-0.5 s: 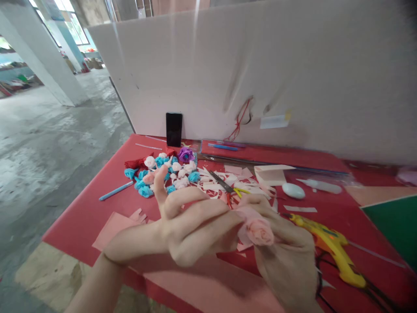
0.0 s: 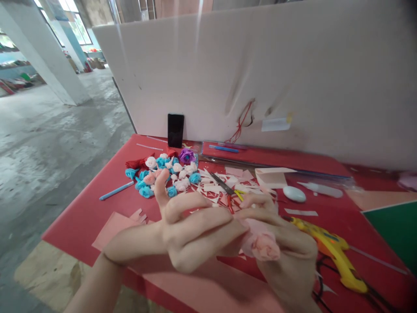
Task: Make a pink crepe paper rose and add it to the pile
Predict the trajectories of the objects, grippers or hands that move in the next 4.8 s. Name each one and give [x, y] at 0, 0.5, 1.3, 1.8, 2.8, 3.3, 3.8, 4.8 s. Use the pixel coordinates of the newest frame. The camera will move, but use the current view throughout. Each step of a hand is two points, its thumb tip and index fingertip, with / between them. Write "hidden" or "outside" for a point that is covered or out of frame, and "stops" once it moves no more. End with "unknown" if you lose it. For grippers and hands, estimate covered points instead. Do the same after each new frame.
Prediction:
pink crepe paper rose: [262, 243] [270, 248] [257, 249] [251, 222] [260, 202] [260, 208] [263, 211] [258, 229]
right hand: [244, 227]/[235, 243] [256, 234]/[239, 238] [248, 230]/[240, 233] [243, 218]/[238, 216] [251, 211]/[245, 219] [241, 218]/[244, 221] [239, 214]/[245, 215] [250, 213]/[251, 228]

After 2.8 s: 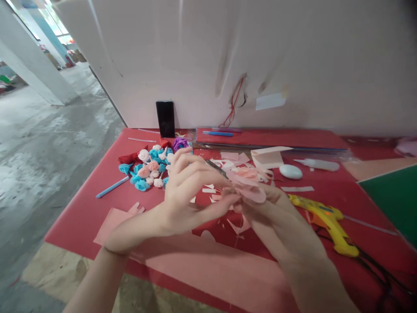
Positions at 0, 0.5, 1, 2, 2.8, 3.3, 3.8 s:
pink crepe paper rose: [248, 183] [248, 189] [251, 191] [246, 210] [246, 181] stops
right hand: [238, 193]/[233, 202] [229, 201]/[233, 204] [227, 198]/[234, 198] [240, 195]/[239, 210] [230, 186]/[234, 179] [227, 187]/[237, 184] [232, 186]/[242, 171]

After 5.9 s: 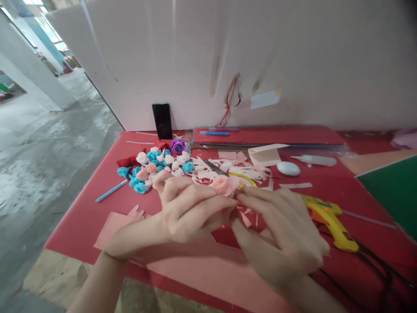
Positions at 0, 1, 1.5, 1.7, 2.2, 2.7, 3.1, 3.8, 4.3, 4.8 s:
pink crepe paper rose: [224, 187] [232, 234] [233, 243] [229, 245] [233, 254] [241, 243] [232, 229] [237, 203] [234, 191] [226, 184]
right hand: [234, 197]/[233, 202] [250, 213]/[237, 226] [250, 222]/[244, 242] [242, 227]/[245, 248] [234, 235]/[241, 256] [242, 223]/[242, 247] [237, 225]/[235, 237] [237, 208]/[241, 223] [239, 199]/[240, 212] [227, 190]/[228, 210]

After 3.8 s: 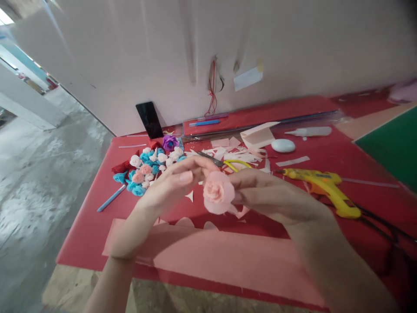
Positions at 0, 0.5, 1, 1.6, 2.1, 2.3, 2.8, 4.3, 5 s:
pink crepe paper rose: [218, 192] [215, 180] [208, 174] [199, 170] [206, 185] [210, 208] [216, 172] [219, 195] [217, 198]
left hand: [198, 174]/[215, 178] [220, 193]/[219, 189] [216, 186]/[215, 185] [209, 174]/[207, 186] [217, 194]/[207, 201] [220, 219]/[206, 217] [219, 189]/[216, 193] [218, 206]/[218, 191] [221, 209]/[207, 199]
right hand: [218, 198]/[227, 211] [218, 188]/[223, 201] [208, 180]/[213, 200] [205, 187]/[187, 194] [207, 192]/[213, 212] [207, 212]/[228, 226] [208, 183]/[211, 181] [204, 192]/[209, 209] [220, 191]/[217, 192]

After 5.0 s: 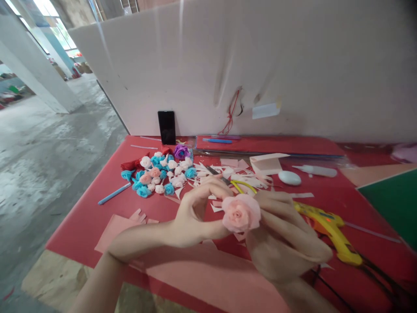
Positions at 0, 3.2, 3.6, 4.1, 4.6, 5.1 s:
pink crepe paper rose: [240, 214] [228, 205] [245, 210] [237, 219] [240, 219] [236, 223]
right hand: [239, 209]/[248, 209] [230, 210]/[223, 206] [238, 206]/[230, 210] [225, 201]/[222, 208] [225, 207]/[224, 218] [223, 217]/[225, 224]

